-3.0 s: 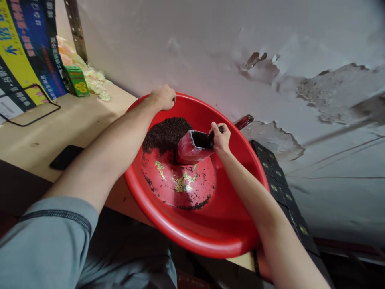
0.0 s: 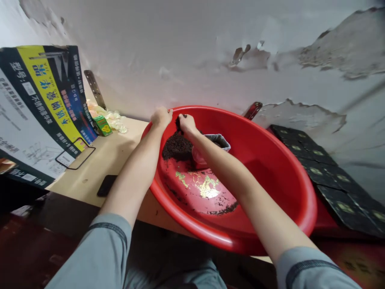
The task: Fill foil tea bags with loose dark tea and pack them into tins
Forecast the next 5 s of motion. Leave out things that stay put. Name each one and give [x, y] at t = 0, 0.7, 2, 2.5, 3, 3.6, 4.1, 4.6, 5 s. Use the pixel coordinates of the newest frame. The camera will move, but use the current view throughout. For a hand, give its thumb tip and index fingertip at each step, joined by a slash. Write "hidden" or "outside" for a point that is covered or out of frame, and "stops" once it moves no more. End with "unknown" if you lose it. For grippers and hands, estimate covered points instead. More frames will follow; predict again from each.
handful of loose dark tea: [179, 124] [220, 132] hidden hidden hidden hidden hidden hidden hidden
handful of loose dark tea: hidden hidden hidden hidden hidden [173, 130] [216, 122] [214, 130] hidden
left hand: [170, 110]/[167, 113] [174, 110]/[169, 113] [180, 113]/[175, 106] [182, 117]/[182, 106] [181, 123]/[181, 113] [173, 109]/[169, 113] [173, 108]/[171, 116] [175, 112]/[172, 118] [174, 124]/[173, 123]
right hand: [182, 109]/[179, 115] [221, 118]/[221, 123] [180, 158]/[179, 143] [165, 152]/[170, 141] [170, 142]/[168, 141] [174, 121]/[171, 126] [220, 105]/[217, 113] [215, 112]/[218, 121] [214, 132]/[215, 134]

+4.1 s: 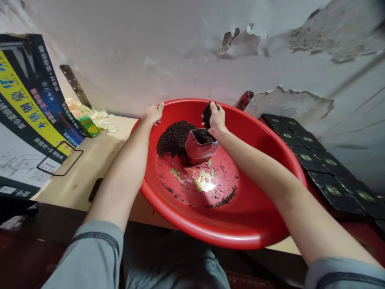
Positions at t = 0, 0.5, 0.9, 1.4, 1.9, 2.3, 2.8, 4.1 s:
foil-lined rectangular tea container: [201, 146] [201, 146] [201, 146] [205, 143] [213, 143] [213, 143] [207, 145] [208, 144]
handful of loose dark tea: [208, 116] [206, 123] hidden hidden hidden hidden hidden hidden
handful of loose dark tea: hidden hidden hidden hidden hidden [165, 140] [178, 115] hidden
left hand: [163, 103]/[162, 113] [165, 108]/[162, 115] [165, 121]/[164, 119] [179, 154]/[169, 141] [171, 143]/[168, 139] [171, 144]/[169, 137] [181, 120]/[179, 116] [219, 130]/[213, 132]
right hand: [211, 97]/[208, 106] [206, 105]/[209, 114] [206, 126]/[208, 128] [214, 133]/[207, 132] [219, 132]/[210, 131] [220, 132]/[212, 130] [211, 142]/[207, 142] [218, 126]/[218, 127]

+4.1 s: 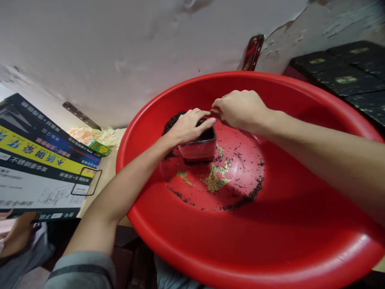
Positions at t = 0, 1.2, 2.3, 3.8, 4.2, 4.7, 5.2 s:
left hand: [211, 118]/[208, 120] [177, 120]/[184, 120] [178, 123]/[184, 123] [189, 136]/[196, 139] [189, 134]/[194, 137] [189, 134]/[194, 135] [185, 136]/[195, 140]
right hand: [211, 111]/[214, 111] [188, 145]/[196, 142] [201, 144]/[193, 143] [216, 124]/[205, 134] [218, 121]/[208, 131] [217, 122]/[212, 132] [224, 124]/[211, 134]

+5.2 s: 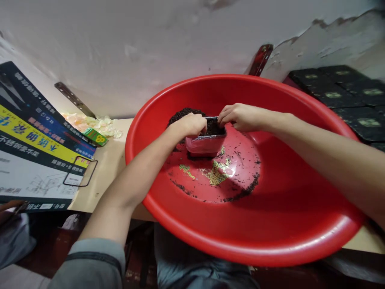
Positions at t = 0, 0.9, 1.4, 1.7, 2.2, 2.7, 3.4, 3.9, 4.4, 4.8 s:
left hand: [194, 131]/[202, 136] [196, 130]/[200, 133] [191, 132]/[206, 133] [194, 131]/[206, 133] [196, 132]/[202, 137] [191, 132]/[192, 136] [194, 135]/[196, 136] unknown
right hand: [231, 123]/[218, 131] [230, 127]/[219, 134] [227, 124]/[212, 129] [229, 125]/[210, 126] [216, 129]/[210, 134] unknown

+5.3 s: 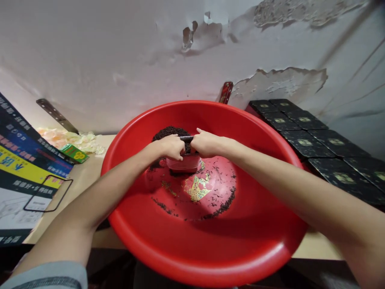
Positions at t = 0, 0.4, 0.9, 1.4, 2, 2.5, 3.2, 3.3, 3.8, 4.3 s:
left hand: [179, 159]/[176, 160] [182, 156]/[180, 160] [175, 144]/[185, 149] [190, 158]/[188, 156] [186, 160]/[182, 157] [179, 162]/[184, 152] [181, 160]/[180, 154] [180, 159]/[179, 154] [182, 160]/[179, 157] [185, 159]/[180, 159]
right hand: [199, 150]/[197, 157] [204, 152]/[190, 158] [194, 141]/[194, 148] [199, 134]/[189, 134] [194, 138]/[189, 138] [195, 161]/[188, 152] [198, 155]/[194, 150] [197, 155]/[196, 153] [197, 159]/[196, 155] [192, 163]/[190, 157]

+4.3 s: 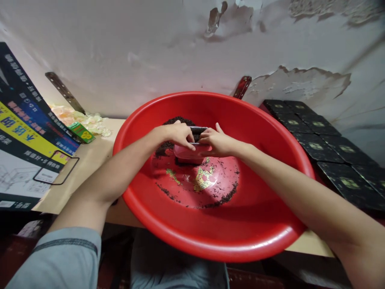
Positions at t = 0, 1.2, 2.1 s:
left hand: [194, 148]/[188, 148] [189, 149]/[187, 142] [194, 124]/[188, 128]
right hand: [200, 154]/[197, 148] [191, 149]/[192, 141] [197, 142]/[206, 144]

